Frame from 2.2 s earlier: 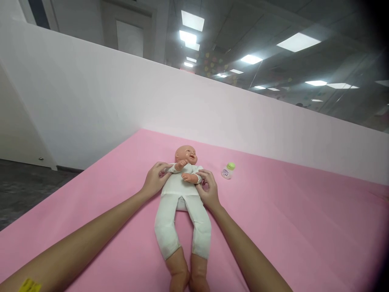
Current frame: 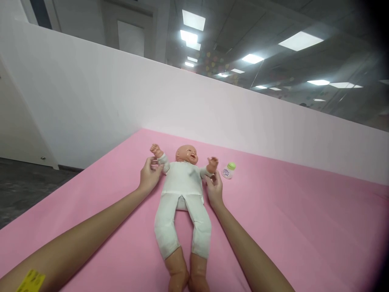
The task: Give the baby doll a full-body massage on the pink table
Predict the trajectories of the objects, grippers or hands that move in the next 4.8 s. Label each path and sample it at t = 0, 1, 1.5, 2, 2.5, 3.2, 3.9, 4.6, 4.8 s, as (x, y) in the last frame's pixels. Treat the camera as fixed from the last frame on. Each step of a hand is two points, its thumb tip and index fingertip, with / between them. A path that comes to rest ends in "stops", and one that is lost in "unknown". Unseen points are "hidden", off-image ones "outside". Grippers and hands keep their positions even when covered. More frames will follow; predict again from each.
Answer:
left hand: (163, 165)/(159, 161) (164, 164)/(162, 161) (172, 172)/(174, 163) (162, 162)/(158, 163) (172, 171)/(175, 165) (165, 165)/(160, 162) (169, 170)/(171, 165) (166, 166)/(165, 162) (171, 171)/(174, 166)
right hand: (206, 176)/(207, 171) (208, 174)/(210, 171) (201, 178)/(201, 171) (208, 173)/(209, 171) (200, 180)/(199, 175) (208, 174)/(211, 171) (200, 178)/(201, 172) (203, 177)/(206, 173) (199, 183)/(198, 175)

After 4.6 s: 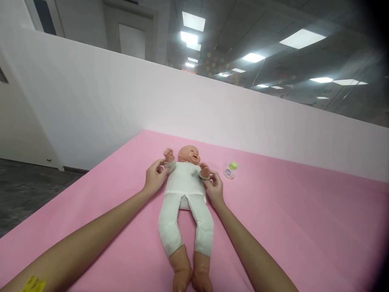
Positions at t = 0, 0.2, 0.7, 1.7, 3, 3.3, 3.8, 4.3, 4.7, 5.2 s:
left hand: (168, 167)/(167, 162) (173, 171)/(177, 167) (165, 164)/(162, 163) (167, 165)/(164, 161) (164, 162)/(160, 161) (173, 170)/(176, 163) (163, 161)/(160, 163) (171, 170)/(176, 164) (174, 172)/(177, 164) (163, 163)/(162, 164)
right hand: (205, 177)/(208, 173) (201, 182)/(200, 175) (210, 173)/(212, 173) (209, 173)/(212, 172) (213, 172)/(214, 174) (200, 183)/(199, 175) (212, 172)/(213, 174) (200, 183)/(199, 175) (200, 184)/(197, 172) (214, 172)/(212, 173)

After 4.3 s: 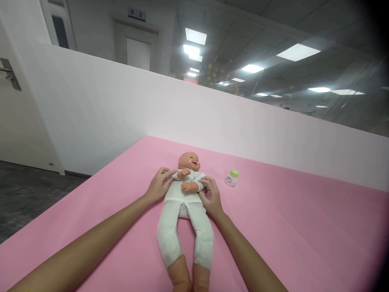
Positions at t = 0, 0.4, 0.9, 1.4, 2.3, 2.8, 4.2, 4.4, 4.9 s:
left hand: (172, 176)/(177, 170) (175, 179)/(178, 171) (165, 169)/(163, 171) (171, 178)/(176, 171) (170, 173)/(169, 171) (171, 174)/(171, 170) (164, 168)/(160, 167) (166, 169)/(163, 168) (174, 179)/(177, 173)
right hand: (200, 190)/(199, 183) (201, 192)/(197, 180) (214, 179)/(213, 180) (201, 189)/(200, 182) (207, 183)/(208, 179) (205, 183)/(206, 178) (217, 178)/(217, 180) (214, 180)/(215, 179) (202, 190)/(199, 180)

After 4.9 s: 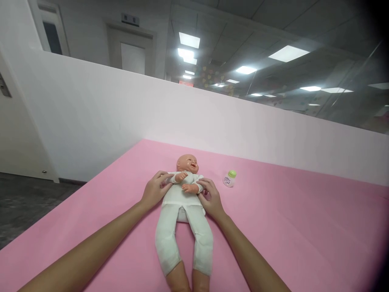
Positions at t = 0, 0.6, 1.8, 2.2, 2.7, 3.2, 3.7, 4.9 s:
left hand: (172, 182)/(175, 176) (162, 170)/(160, 173) (169, 178)/(169, 174) stops
right hand: (201, 192)/(197, 183) (216, 180)/(216, 181) (203, 186)/(202, 181) (204, 186)/(203, 179) (208, 184)/(208, 181) (204, 185)/(205, 179) (212, 181)/(212, 181) (208, 183)/(210, 181)

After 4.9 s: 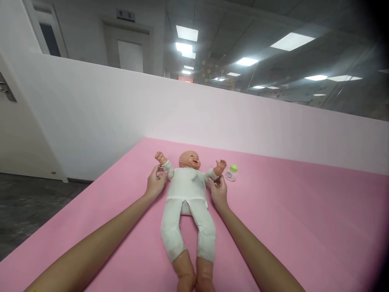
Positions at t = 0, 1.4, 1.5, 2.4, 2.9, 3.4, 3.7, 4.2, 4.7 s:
left hand: (169, 171)/(168, 167) (174, 177)/(178, 169) (174, 177)/(177, 169) (172, 176)/(174, 168) (168, 171)/(168, 171) (168, 169)/(166, 170) (170, 174)/(172, 169) (171, 174)/(171, 169) unknown
right hand: (209, 178)/(211, 176) (203, 185)/(199, 178) (204, 185)/(200, 178) (208, 178)/(210, 176) (216, 175)/(217, 177) (215, 175)/(217, 176) (207, 180)/(209, 176) (207, 180)/(209, 177) (214, 176)/(216, 177)

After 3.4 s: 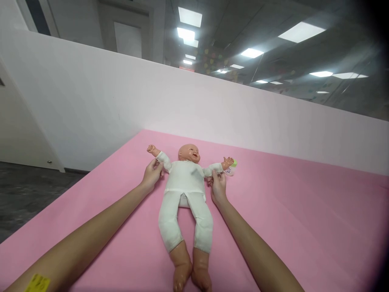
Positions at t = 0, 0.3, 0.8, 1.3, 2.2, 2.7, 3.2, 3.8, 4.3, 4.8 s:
right hand: (214, 169)/(215, 171) (205, 174)/(208, 170) (205, 174)/(207, 171) (213, 170)/(214, 171) (214, 170)/(215, 172) (202, 177)/(201, 171) (202, 178)/(202, 170) (208, 172)/(210, 171) (215, 170)/(217, 173) (217, 173)/(218, 174)

